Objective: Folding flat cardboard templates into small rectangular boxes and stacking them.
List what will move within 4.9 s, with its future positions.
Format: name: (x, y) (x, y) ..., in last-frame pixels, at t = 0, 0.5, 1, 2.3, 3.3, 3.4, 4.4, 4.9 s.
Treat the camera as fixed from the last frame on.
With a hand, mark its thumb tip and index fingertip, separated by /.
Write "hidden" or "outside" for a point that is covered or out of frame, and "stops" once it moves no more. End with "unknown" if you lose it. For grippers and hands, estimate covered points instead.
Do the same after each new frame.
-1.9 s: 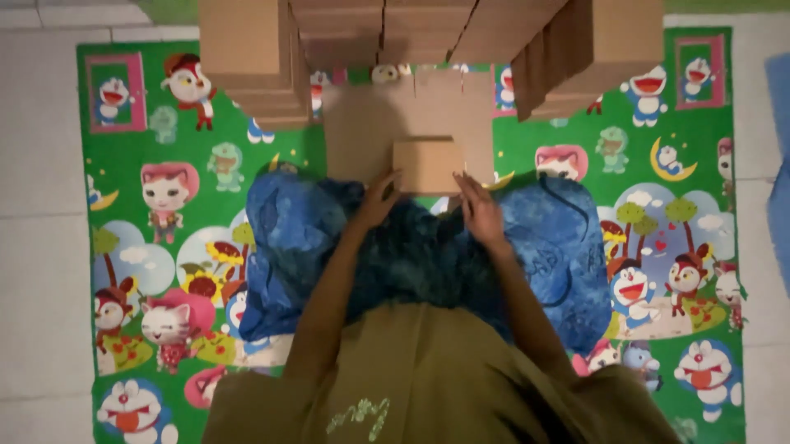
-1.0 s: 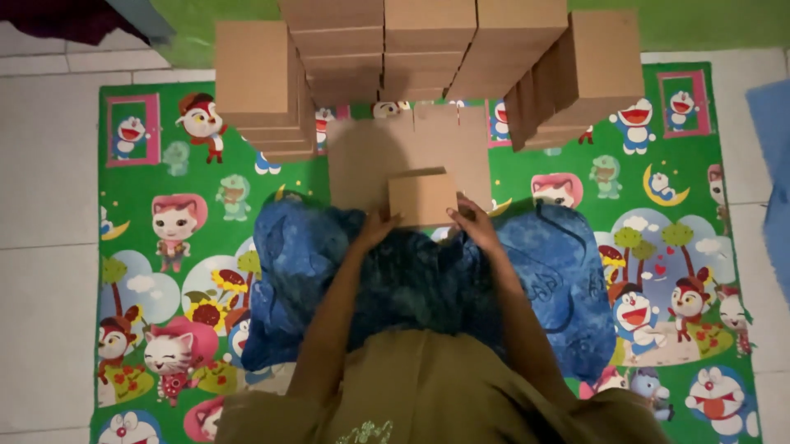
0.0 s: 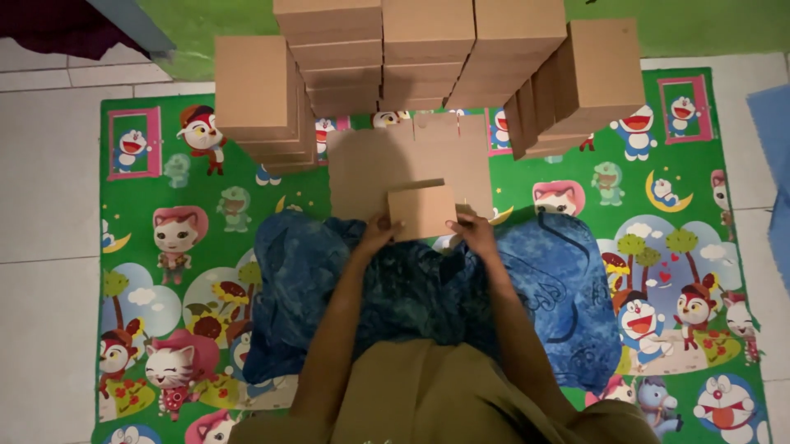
small brown cardboard box: (422, 212) (424, 200) outside outside hidden hidden hidden hidden
flat cardboard box template: (409, 168) (409, 168) (409, 168) (409, 168) (409, 168) (409, 168) (405, 167) (393, 160)
left hand: (405, 222)/(385, 214) (399, 208)/(392, 202) (379, 203)/(389, 205) (394, 214)/(387, 202) (405, 237)/(396, 216) (405, 237)/(395, 216) (408, 228)/(401, 197) (409, 243)/(415, 208)
right hand: (445, 225)/(452, 215) (452, 212)/(467, 193) (503, 3)/(508, 3) (449, 221)/(458, 183) (442, 224)/(440, 190) (441, 224)/(442, 189) (479, 194)/(490, 178) (444, 206)/(446, 187)

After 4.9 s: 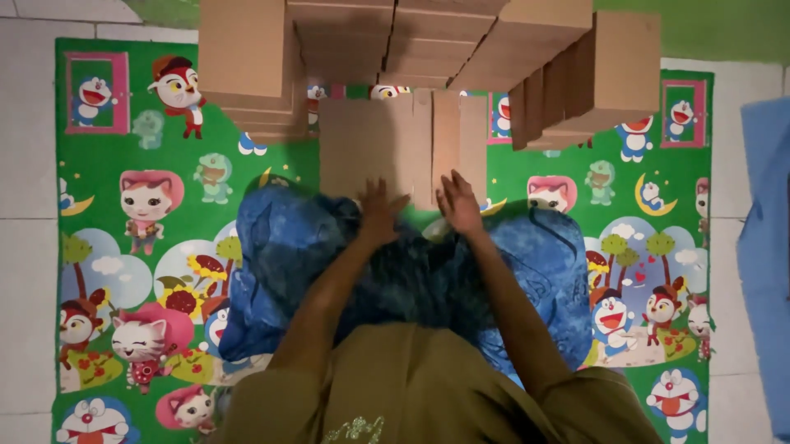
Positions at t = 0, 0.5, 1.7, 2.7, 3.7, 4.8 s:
left hand: (398, 231)/(408, 196) (429, 196)/(392, 163) (427, 204)/(387, 162) (425, 193)/(388, 147) (424, 178)/(393, 145) (413, 190)/(406, 177)
right hand: (438, 196)/(442, 177) (437, 206)/(431, 183) (433, 178)/(433, 148) (443, 182)/(463, 167) (438, 185)/(450, 163) (415, 206)/(412, 194)

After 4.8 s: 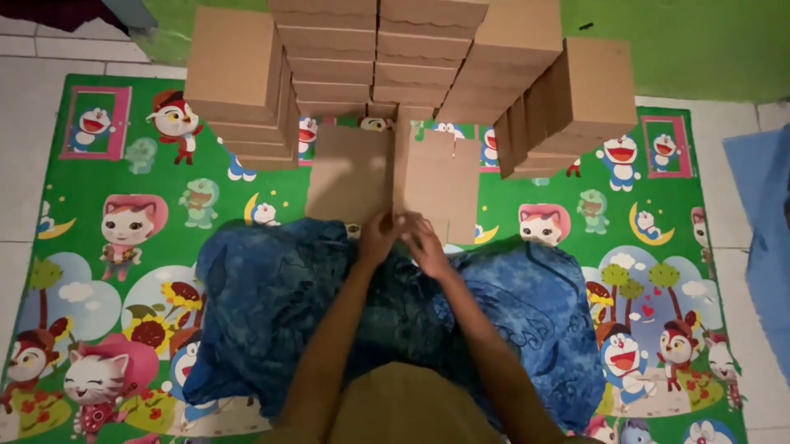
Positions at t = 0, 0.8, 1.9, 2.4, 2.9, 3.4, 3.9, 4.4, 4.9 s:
flat cardboard box template: (377, 173) (368, 163) (364, 169) (366, 172) (360, 164) (359, 166) (370, 169) (361, 168) (348, 166)
left hand: (400, 222)/(393, 210) (394, 217)/(395, 197) (383, 203)/(379, 198) (393, 207)/(391, 207) (381, 187)/(380, 164) (374, 186)/(377, 168) (377, 223)/(377, 188) (372, 207)/(369, 186) (363, 198)/(365, 179)
right hand: (401, 234)/(398, 223) (397, 218)/(393, 197) (385, 131)/(376, 112) (391, 161)/(383, 135) (381, 178)/(375, 152) (382, 199)/(379, 175) (404, 221)/(395, 203) (392, 200)/(392, 184) (392, 214)/(387, 197)

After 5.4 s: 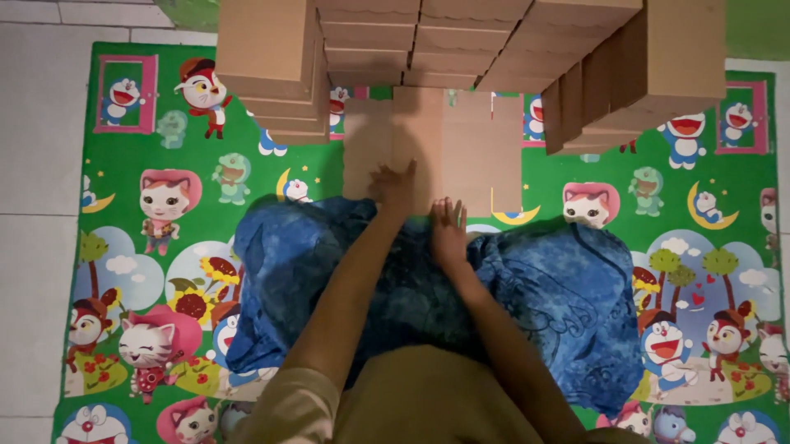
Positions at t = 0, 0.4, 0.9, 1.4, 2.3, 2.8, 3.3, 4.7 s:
flat cardboard box template: (394, 148) (394, 149) (391, 154) (395, 156) (400, 150) (393, 150) (395, 147) (413, 150)
left hand: (393, 203)/(408, 160) (405, 185)/(414, 165) (402, 204)/(408, 176) (396, 198)/(409, 180) (404, 187)/(409, 175) (414, 183)/(383, 156) (364, 169)/(360, 155) (436, 189)/(433, 177)
right hand: (438, 224)/(434, 199) (435, 209)/(434, 184) (430, 184)/(433, 161) (434, 141)/(440, 121) (407, 100)/(410, 87) (397, 150)/(394, 132) (406, 212)/(396, 195) (458, 210)/(474, 183)

